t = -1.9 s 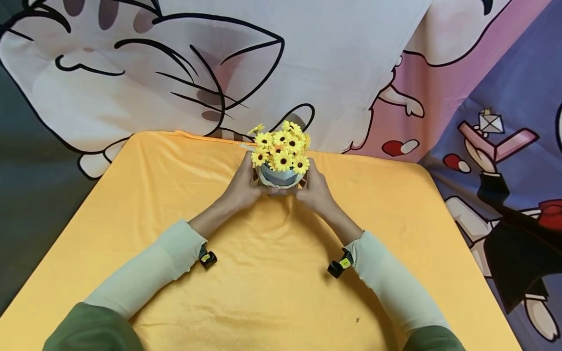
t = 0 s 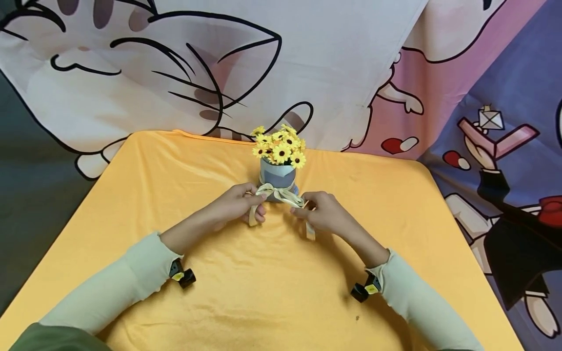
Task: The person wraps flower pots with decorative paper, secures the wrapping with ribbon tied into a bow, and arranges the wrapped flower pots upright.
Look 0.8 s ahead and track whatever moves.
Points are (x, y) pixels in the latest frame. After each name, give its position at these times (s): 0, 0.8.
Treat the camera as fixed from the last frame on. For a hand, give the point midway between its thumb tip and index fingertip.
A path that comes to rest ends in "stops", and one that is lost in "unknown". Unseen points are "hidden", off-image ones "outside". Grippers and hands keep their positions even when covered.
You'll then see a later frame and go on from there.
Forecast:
left hand: (262, 199) (265, 217)
right hand: (295, 214) (293, 231)

